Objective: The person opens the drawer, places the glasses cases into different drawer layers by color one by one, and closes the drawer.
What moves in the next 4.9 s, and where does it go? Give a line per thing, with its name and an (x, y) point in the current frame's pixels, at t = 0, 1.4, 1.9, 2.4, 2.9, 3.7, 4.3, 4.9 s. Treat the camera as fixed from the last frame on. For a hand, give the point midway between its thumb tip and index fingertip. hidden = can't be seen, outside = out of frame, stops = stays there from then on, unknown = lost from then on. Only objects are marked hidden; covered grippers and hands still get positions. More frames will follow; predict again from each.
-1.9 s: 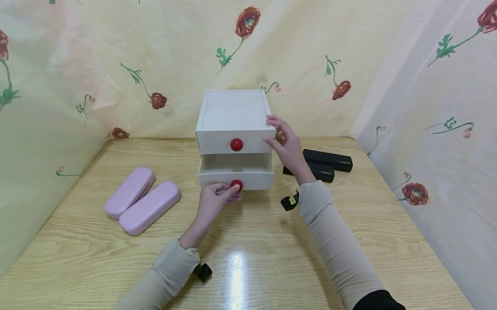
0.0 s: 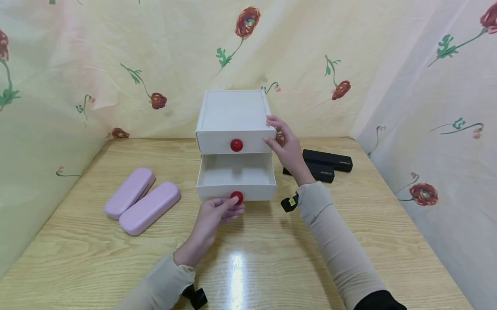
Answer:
white drawer with red knob: (236, 183) (237, 192) stops
left hand: (247, 201) (247, 215) (244, 215) (221, 213) (190, 204) (188, 202) (174, 200) (166, 201)

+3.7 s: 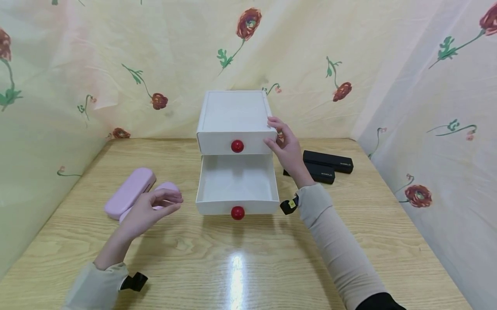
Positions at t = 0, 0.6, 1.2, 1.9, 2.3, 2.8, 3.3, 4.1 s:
pink glasses case: (151, 208) (151, 208) (150, 208) (153, 209) (153, 209) (157, 208) (160, 198) (163, 193)
left hand: (188, 202) (175, 200) (167, 201) (165, 209) (164, 209) (167, 208) (169, 200) (171, 197)

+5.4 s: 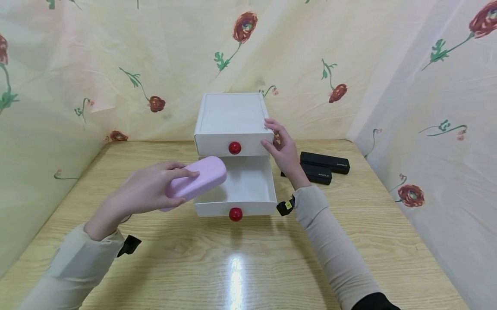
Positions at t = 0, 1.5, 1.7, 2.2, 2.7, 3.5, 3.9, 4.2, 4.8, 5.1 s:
pink glasses case: (193, 183) (228, 176) (230, 177) (232, 178) (231, 178) (232, 178) (232, 176) (232, 173) stops
left hand: (198, 189) (236, 182) (239, 182) (241, 183) (241, 183) (236, 186) (235, 182) (236, 176) (234, 174) (234, 172)

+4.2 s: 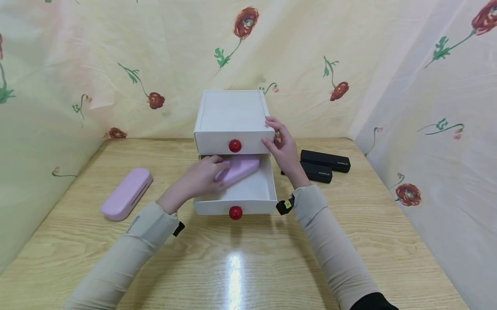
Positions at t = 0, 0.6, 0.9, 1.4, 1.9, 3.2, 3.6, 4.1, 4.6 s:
left hand: (237, 175) (235, 172) (234, 170) (234, 169) (235, 169) (182, 176) (166, 179) (153, 181) (143, 187)

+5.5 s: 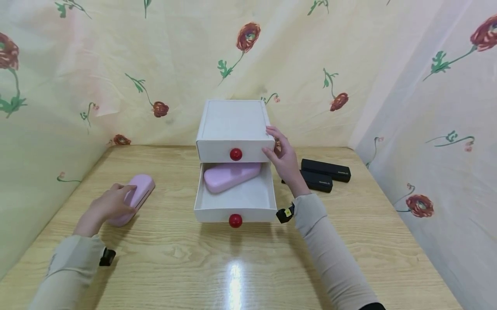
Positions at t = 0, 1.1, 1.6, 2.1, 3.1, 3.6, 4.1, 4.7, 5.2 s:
pink glasses case: (131, 199) (131, 200) (133, 200) (137, 199) (155, 193) (166, 193) (176, 192) (192, 189) (201, 190)
left hand: (143, 198) (143, 199) (143, 198) (147, 199) (162, 197) (171, 200) (176, 198) (193, 192) (207, 189)

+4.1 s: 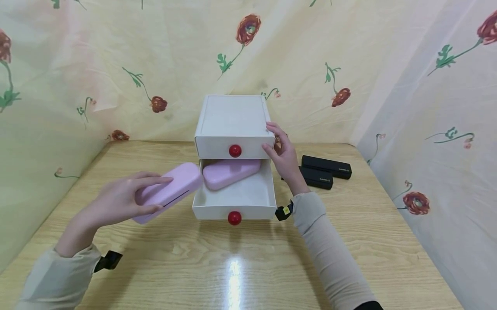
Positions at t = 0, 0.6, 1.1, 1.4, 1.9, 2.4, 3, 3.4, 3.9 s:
pink glasses case: (167, 192) (184, 186) (199, 184) (206, 183) (218, 181) (228, 180) (233, 183) stops
left hand: (174, 195) (191, 189) (206, 187) (213, 186) (225, 185) (235, 183) (241, 186) stops

